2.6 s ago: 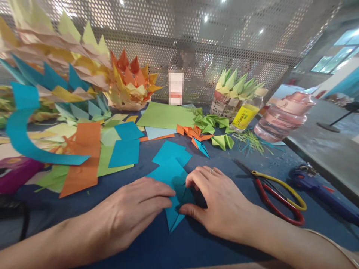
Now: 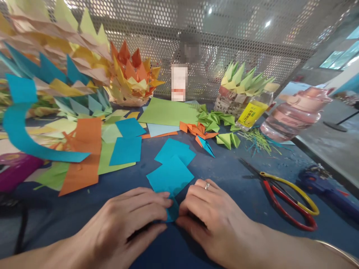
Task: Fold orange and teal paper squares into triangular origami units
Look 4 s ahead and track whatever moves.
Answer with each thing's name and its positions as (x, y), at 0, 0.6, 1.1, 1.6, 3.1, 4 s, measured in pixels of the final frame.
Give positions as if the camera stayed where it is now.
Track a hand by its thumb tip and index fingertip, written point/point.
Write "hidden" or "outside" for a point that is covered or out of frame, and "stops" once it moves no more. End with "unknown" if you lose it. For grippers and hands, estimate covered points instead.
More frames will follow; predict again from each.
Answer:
folded teal origami paper: (173, 210) (174, 205) (172, 209) (172, 201) (161, 205) (166, 196)
left hand: (161, 220)/(170, 220) (166, 204)/(172, 210) (165, 202)/(177, 203) (153, 222)/(168, 214) (145, 222)/(156, 224) (147, 236)/(162, 214)
right hand: (178, 216)/(186, 221) (181, 208)/(184, 215) (183, 210)/(179, 208) (184, 218)/(176, 218) (168, 193)/(163, 191) (175, 206)/(164, 198)

